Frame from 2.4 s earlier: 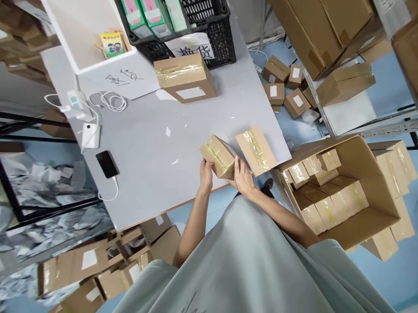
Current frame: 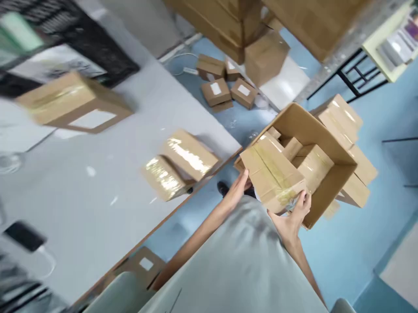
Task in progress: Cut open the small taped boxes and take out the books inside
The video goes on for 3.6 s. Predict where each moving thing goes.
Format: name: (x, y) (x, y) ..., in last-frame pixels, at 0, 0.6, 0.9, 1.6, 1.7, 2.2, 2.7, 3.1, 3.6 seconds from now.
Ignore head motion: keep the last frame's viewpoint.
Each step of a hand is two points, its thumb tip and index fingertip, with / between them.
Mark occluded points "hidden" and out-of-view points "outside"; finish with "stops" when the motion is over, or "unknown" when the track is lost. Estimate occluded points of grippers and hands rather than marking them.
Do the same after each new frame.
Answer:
wide taped cardboard box: (272, 174) (101, 210) (134, 204) (135, 197) stops
larger taped cardboard box: (268, 145) (268, 145) (268, 145) (268, 145) (268, 145) (267, 144) (264, 143) (278, 140) (247, 162)
right hand: (269, 204)/(305, 190) (118, 261)/(115, 218) (145, 229)/(140, 209) (271, 180)/(271, 177) (275, 175)/(275, 174) (272, 155)/(278, 146) (268, 156)/(275, 143) (277, 157)/(289, 145) (245, 193)/(270, 169)

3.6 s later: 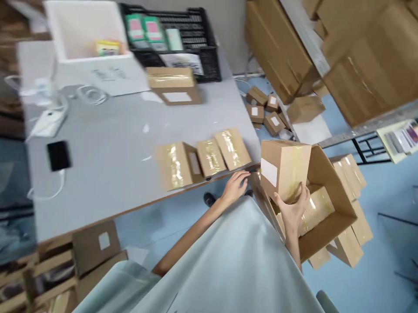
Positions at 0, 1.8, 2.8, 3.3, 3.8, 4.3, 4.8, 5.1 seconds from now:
small taped cardboard box: (211, 157) (211, 157) (211, 157) (197, 149) (149, 117) stops
medium taped cardboard box: (233, 149) (233, 149) (232, 150) (221, 139) (171, 109) (173, 112) stops
taped cardboard box with white label: (174, 85) (174, 85) (174, 85) (174, 85) (174, 85) (173, 87) (176, 90) (198, 91)
wide taped cardboard box: (178, 165) (157, 170) (108, 102) stops
larger taped cardboard box: (285, 170) (127, 174) (67, 101) stops
left hand: (245, 178)/(250, 175) (117, 183)/(123, 183) (168, 171)/(172, 172) (190, 161)/(196, 160) (156, 131)/(148, 126) (181, 133)/(168, 117) (178, 135)/(167, 118) (175, 136)/(169, 116)
right hand: (277, 191)/(301, 181) (155, 182)/(168, 170) (214, 143)/(227, 140) (221, 139)/(228, 142) (175, 113)/(182, 114) (185, 98)/(182, 82) (179, 93)/(178, 75) (201, 102)/(204, 83)

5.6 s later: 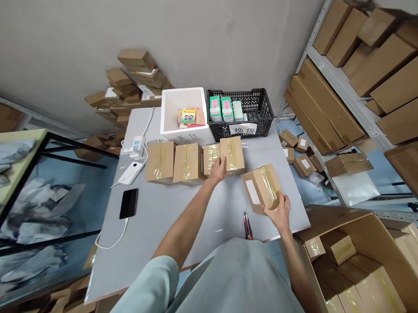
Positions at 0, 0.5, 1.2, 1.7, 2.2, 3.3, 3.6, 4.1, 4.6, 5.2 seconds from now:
taped cardboard box with white label: (263, 188) (212, 228) (201, 230) (197, 240) (189, 243) (189, 243) (201, 235) (200, 240) (201, 236) (205, 232)
left hand: (236, 173)/(225, 158) (184, 232)/(191, 229) (179, 255)/(183, 243) (177, 250)/(179, 239) (183, 271)/(183, 255) (190, 257)/(192, 254) (178, 252)/(177, 247) (174, 255)/(174, 246) (180, 246)/(180, 242) (180, 246)/(179, 242)
right hand: (263, 206)/(278, 191) (233, 242)/(227, 217) (210, 252)/(231, 222) (211, 241)/(224, 226) (216, 243)/(194, 237) (200, 259)/(197, 241) (216, 259)/(224, 235) (218, 238)/(224, 236) (219, 235)/(227, 223) (227, 239)/(227, 239)

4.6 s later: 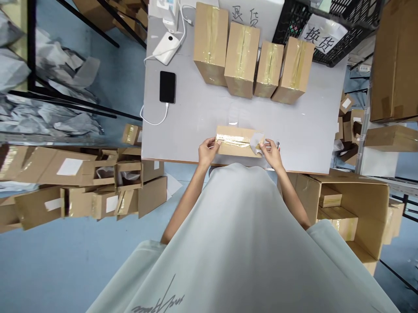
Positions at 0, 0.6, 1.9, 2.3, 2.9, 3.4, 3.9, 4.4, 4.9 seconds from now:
strip of clear tape: (257, 143) (259, 142) (277, 154) (266, 153) (256, 151) (212, 166) (182, 172) (173, 164) (170, 157)
left hand: (221, 141)/(217, 139) (220, 141)/(216, 139) (233, 143)/(227, 134) (262, 164)/(255, 159) (229, 154)/(229, 152) (194, 164)/(193, 161) (169, 173)/(167, 170) (171, 176)/(168, 173) (167, 169)/(164, 168)
right hand: (260, 144)/(263, 140) (267, 149)/(266, 150) (281, 149)/(280, 149) (274, 143)/(270, 146) (264, 142)/(266, 143) (227, 155)/(231, 158) (195, 166)/(203, 169) (176, 151)/(176, 150) (172, 143)/(172, 143)

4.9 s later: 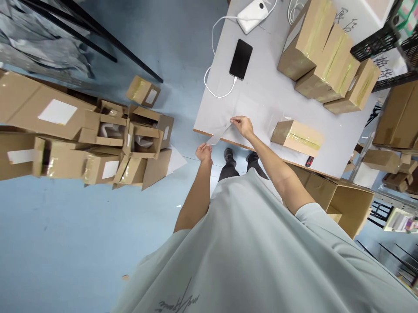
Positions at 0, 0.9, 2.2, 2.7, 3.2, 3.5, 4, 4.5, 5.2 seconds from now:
taped cardboard box with white label: (298, 137) (298, 137) (297, 138) (298, 137) (298, 132) (307, 136) (299, 138) stops
left hand: (209, 144)/(205, 142) (219, 143)/(213, 134) (281, 147)/(279, 136) (283, 128)/(281, 126) (283, 142)/(275, 136) (290, 138)/(283, 132) (283, 129)/(276, 126) (278, 144)/(274, 131) (282, 141)/(276, 133)
right hand: (232, 121)/(229, 120) (227, 143)/(219, 137) (302, 153)/(308, 145) (313, 138)/(310, 136) (302, 152)/(300, 145) (320, 145)/(314, 141) (315, 145)/(307, 142) (308, 154)/(302, 147) (307, 150)/(304, 143)

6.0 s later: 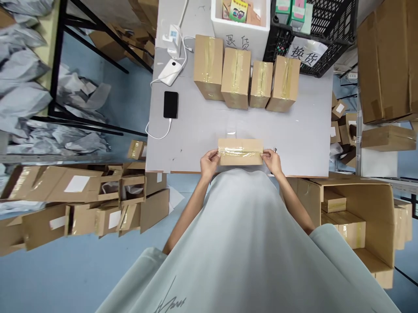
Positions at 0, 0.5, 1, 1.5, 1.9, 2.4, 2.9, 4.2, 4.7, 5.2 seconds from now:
taped cardboard box with white label: (240, 151) (256, 148) (248, 144) (245, 146) (246, 138) (244, 145) (244, 138) (243, 149) (240, 151) (240, 151)
left hand: (221, 153)/(219, 150) (233, 152)/(231, 151) (230, 146)/(229, 149) (229, 143)/(227, 137) (227, 157)/(229, 147) (226, 134)/(230, 134) (224, 137)/(226, 135) (226, 158)/(227, 153) (211, 115)/(207, 112) (197, 73)/(190, 76)
right hand: (260, 153)/(260, 152) (281, 148)/(281, 148) (263, 148)/(261, 149) (258, 146)/(256, 143) (254, 158)/(253, 153) (258, 133)/(255, 136) (265, 137)/(261, 134) (253, 159)/(255, 154) (266, 119)/(279, 111) (278, 92)/(292, 98)

